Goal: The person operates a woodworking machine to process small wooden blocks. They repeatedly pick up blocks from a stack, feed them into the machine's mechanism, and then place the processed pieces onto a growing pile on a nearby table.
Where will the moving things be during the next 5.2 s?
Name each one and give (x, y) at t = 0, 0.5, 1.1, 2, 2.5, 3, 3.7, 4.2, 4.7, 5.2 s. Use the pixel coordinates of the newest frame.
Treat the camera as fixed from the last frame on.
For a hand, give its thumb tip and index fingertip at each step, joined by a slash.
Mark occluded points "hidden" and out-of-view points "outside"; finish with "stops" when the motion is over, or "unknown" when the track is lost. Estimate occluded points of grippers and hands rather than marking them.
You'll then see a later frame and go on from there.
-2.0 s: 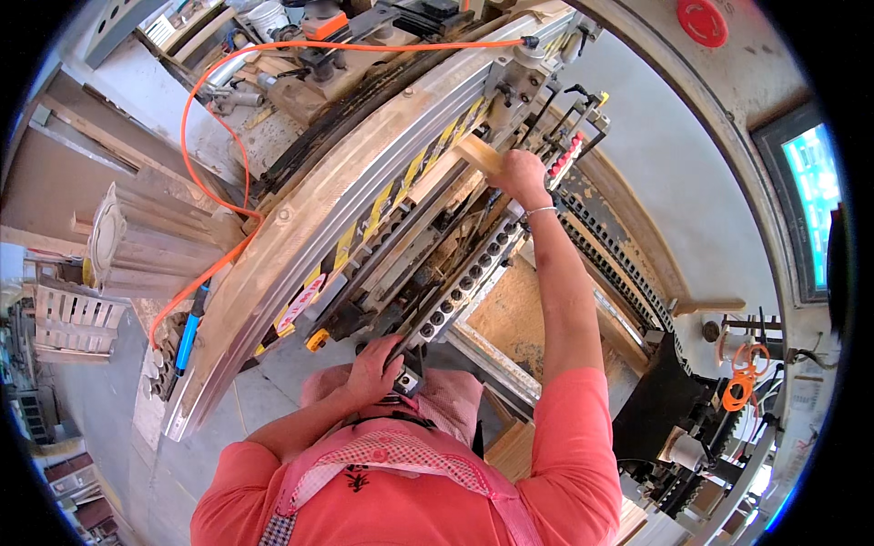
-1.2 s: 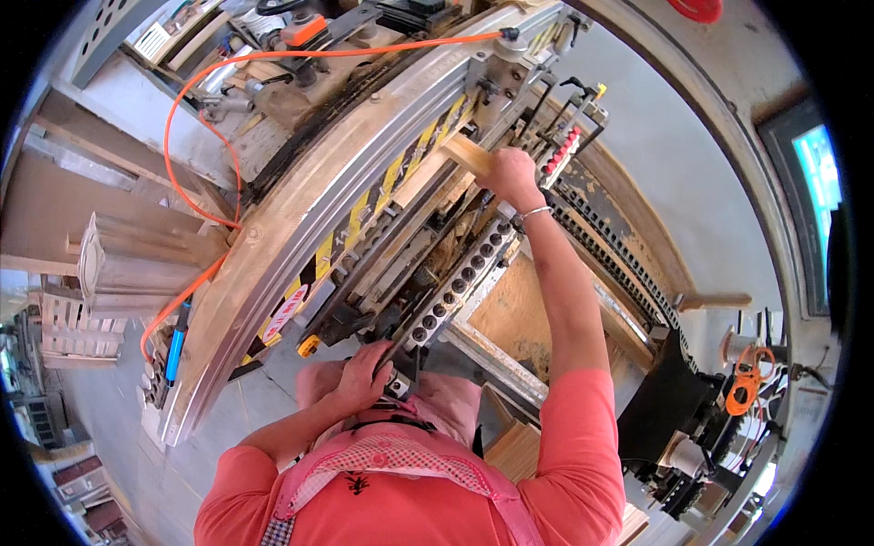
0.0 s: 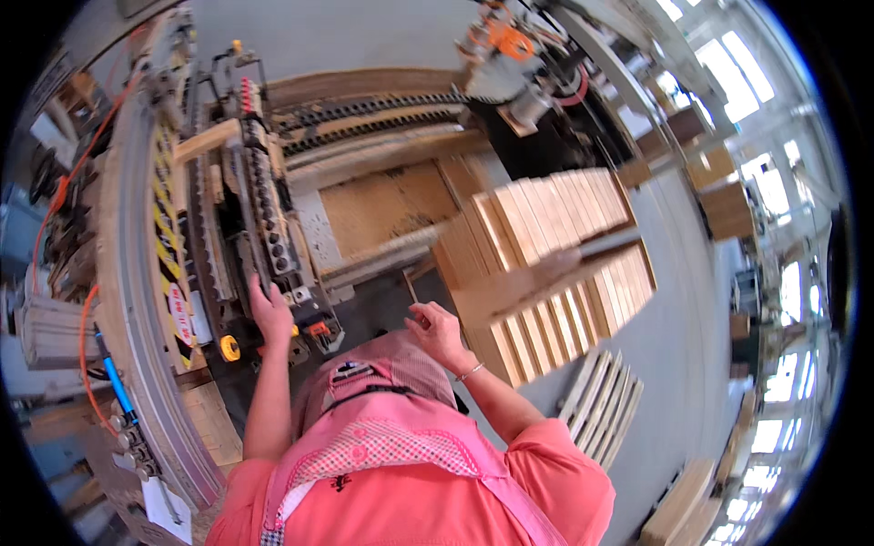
small wooden block: (206, 141) (206, 141) (206, 141) (206, 141) (206, 141) (206, 141) (210, 139) (241, 242) (273, 292) (274, 294)
small wooden block: hidden hidden (604, 292) (376, 283) (286, 243) (238, 167) (211, 132) (228, 185) (203, 147) (203, 154)
left hand: (272, 285)/(255, 274) (262, 283)/(246, 273) (261, 283)/(245, 271) (280, 290)/(256, 279) (280, 333)/(249, 323) (262, 282)/(236, 277) (256, 256)/(235, 250) (248, 235)/(241, 229) (272, 281)/(266, 276) (276, 283)/(272, 281)
right hand: (411, 323)/(414, 310) (502, 360)/(507, 358) (601, 317)/(611, 309) (393, 299)/(380, 286) (301, 240)/(289, 249) (259, 179)/(255, 163) (236, 140)/(233, 124) (252, 193)/(253, 178) (219, 151)/(221, 135) (221, 157)/(225, 140)

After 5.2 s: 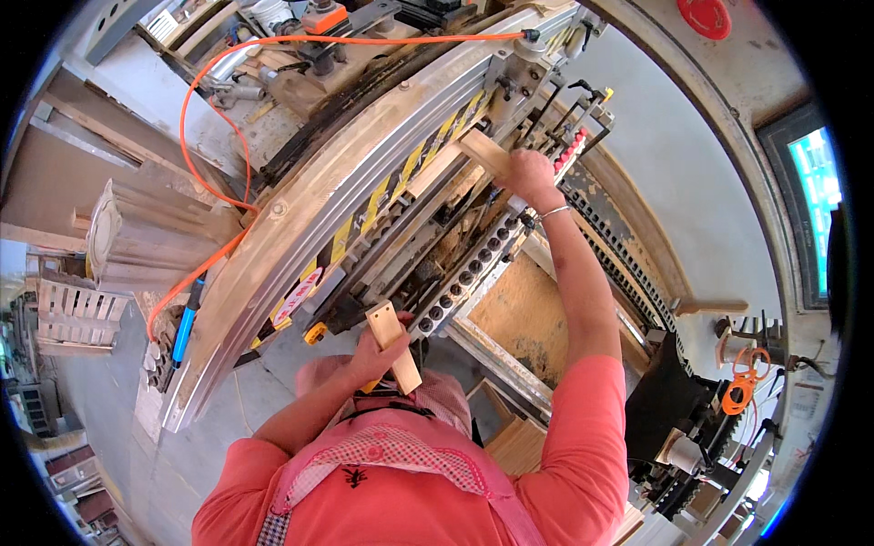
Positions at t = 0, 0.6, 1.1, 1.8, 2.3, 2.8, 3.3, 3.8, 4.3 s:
small wooden block: (393, 347) (400, 346) (400, 346) (398, 347) (346, 380) (296, 391) (230, 337) (245, 303) (252, 302)
small wooden block: (489, 156) (484, 151) (483, 150) (480, 150) (488, 151) (496, 153) (537, 174) hidden hidden
left hand: (405, 338)/(405, 329) (411, 341)/(411, 316) (411, 340)/(412, 314) (411, 341)/(411, 318) (349, 370)/(350, 365) (292, 392)/(287, 383) (221, 337)/(219, 332) (237, 303)/(236, 299) (233, 292)/(225, 285)
right hand: (497, 181)/(516, 171) (487, 170)/(505, 162) (487, 170)/(504, 162) (487, 168)/(502, 162) (487, 166)/(504, 161) (494, 168)/(508, 154) (521, 198)/(536, 181) (527, 336)/(534, 327) (528, 362)/(536, 349)

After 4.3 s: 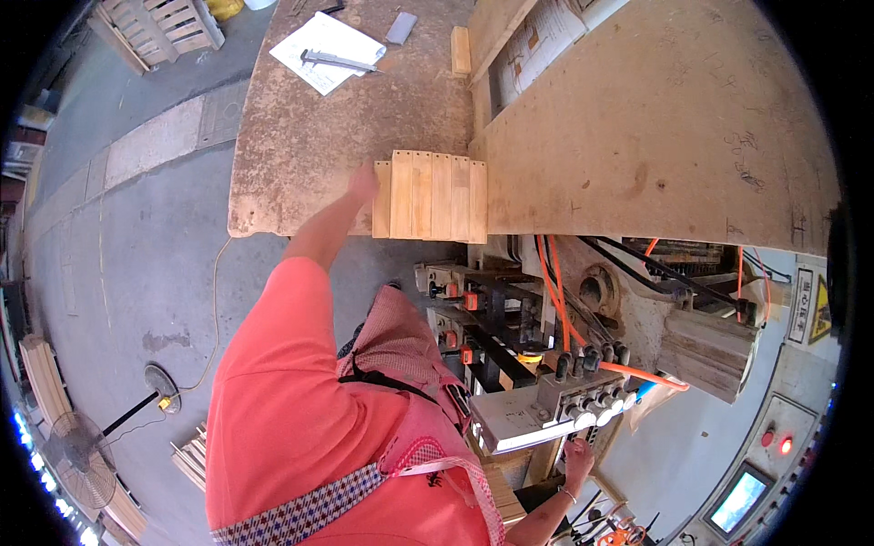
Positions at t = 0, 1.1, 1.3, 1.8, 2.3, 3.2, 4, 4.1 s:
left hand: (374, 172)/(369, 156) (350, 235)/(349, 231) (359, 276)/(363, 272) (463, 366)/(467, 359) (525, 396)/(533, 391) (531, 397)/(541, 390) stops
right hand: (567, 445)/(575, 441) (573, 453)/(573, 459) (608, 428)/(610, 433) (651, 343)/(668, 338) (652, 341)/(660, 342) stops

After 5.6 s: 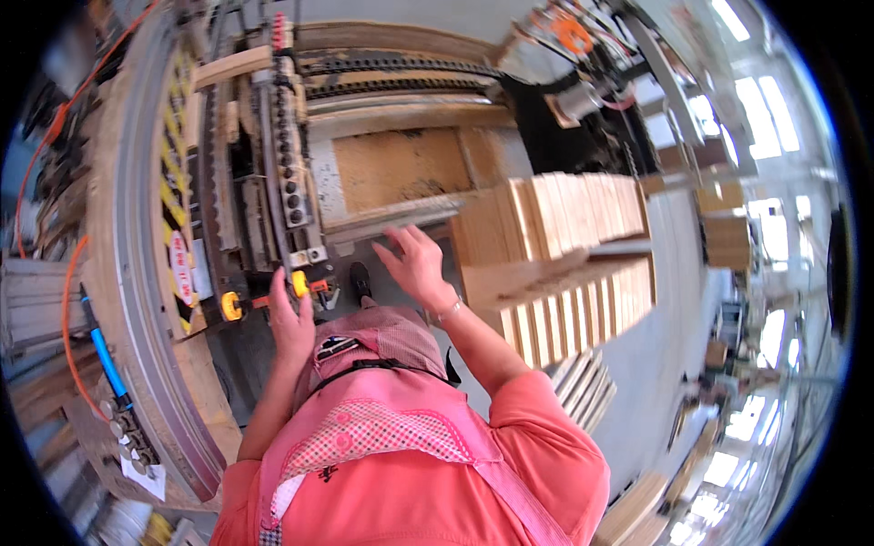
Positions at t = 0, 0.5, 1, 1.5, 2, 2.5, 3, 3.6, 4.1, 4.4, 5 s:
small wooden block: (232, 67) (232, 67) (232, 67) (232, 67) (232, 67) (232, 67) (237, 72) (268, 189) (276, 212) stops
small wooden block: (508, 336) (508, 336) (508, 335) (510, 321) (384, 139) (225, 69) (238, 71) (240, 82) (227, 77) stops
left hand: (304, 296)/(282, 271) (296, 288)/(277, 263) (295, 287)/(276, 262) (295, 286)/(276, 260) (300, 276)/(279, 257) (305, 259)/(279, 247) (281, 210)/(258, 200) (285, 196)/(266, 189) (297, 219)/(278, 208) stops
right hand: (381, 249)/(390, 234) (497, 354)/(515, 347) (498, 348)/(514, 345) (502, 335)/(523, 327) (405, 165)/(409, 134) (251, 80)/(249, 60) (270, 76)/(269, 62) (272, 90)/(269, 73) (246, 87)/(248, 65) stops

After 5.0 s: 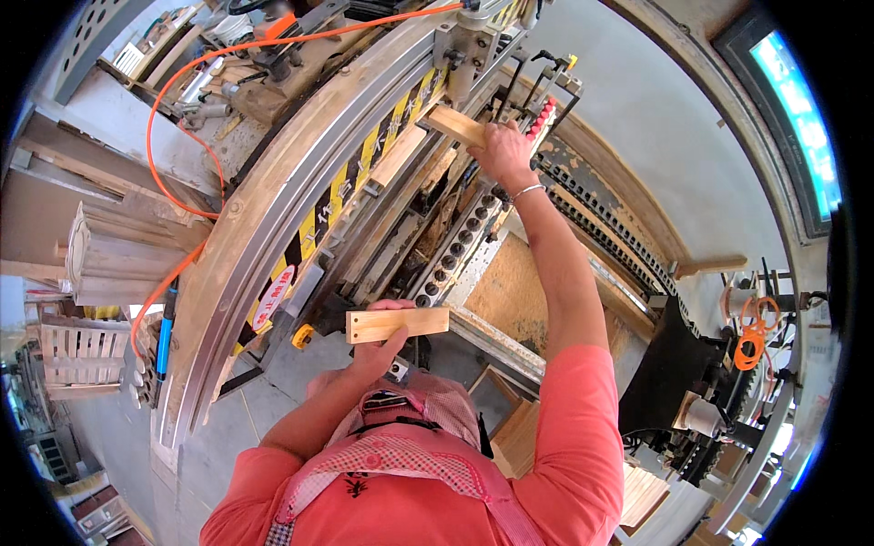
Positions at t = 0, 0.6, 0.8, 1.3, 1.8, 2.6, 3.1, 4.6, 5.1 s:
small wooden block: (397, 324) (398, 323) (399, 323) (389, 324) (346, 368) (224, 344) (232, 326) hidden hidden
right hand: (472, 151)/(490, 138) (463, 144)/(482, 135) (462, 144)/(482, 133) (465, 142)/(480, 126) (470, 139)/(484, 120) (525, 215)/(537, 196) (563, 318)/(579, 303) (477, 151)/(489, 135) (476, 157)/(486, 146)

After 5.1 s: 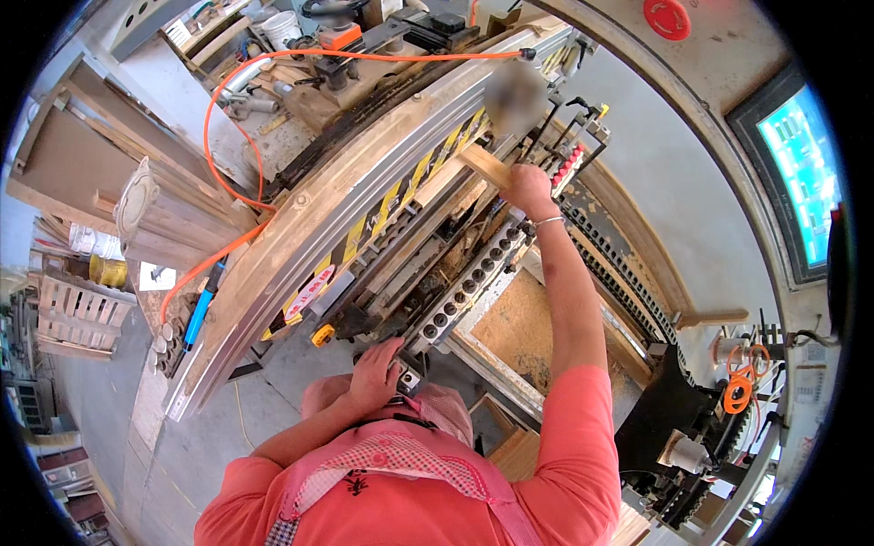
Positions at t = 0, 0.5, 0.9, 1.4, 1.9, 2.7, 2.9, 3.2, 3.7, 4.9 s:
small wooden block: (488, 167) (487, 166) (488, 165) (485, 164) (482, 164) (485, 164) (489, 163) (505, 178) stops
left hand: (397, 365)/(399, 341) (398, 368)/(400, 340) (398, 369)/(398, 340) (399, 369)/(399, 339) (400, 372)/(398, 339) (400, 372)/(398, 338) (400, 368)/(401, 332) (401, 359)/(409, 330) (394, 347)/(415, 326) (393, 348)/(418, 331)
right hand: (506, 192)/(516, 183) (497, 188)/(513, 180) (496, 189)/(512, 180) (495, 188)/(510, 177) (494, 186)/(508, 177) (496, 182)/(506, 175) (492, 177)/(508, 156) (455, 345)/(466, 338) (435, 502)/(444, 505) (444, 531)/(458, 540)

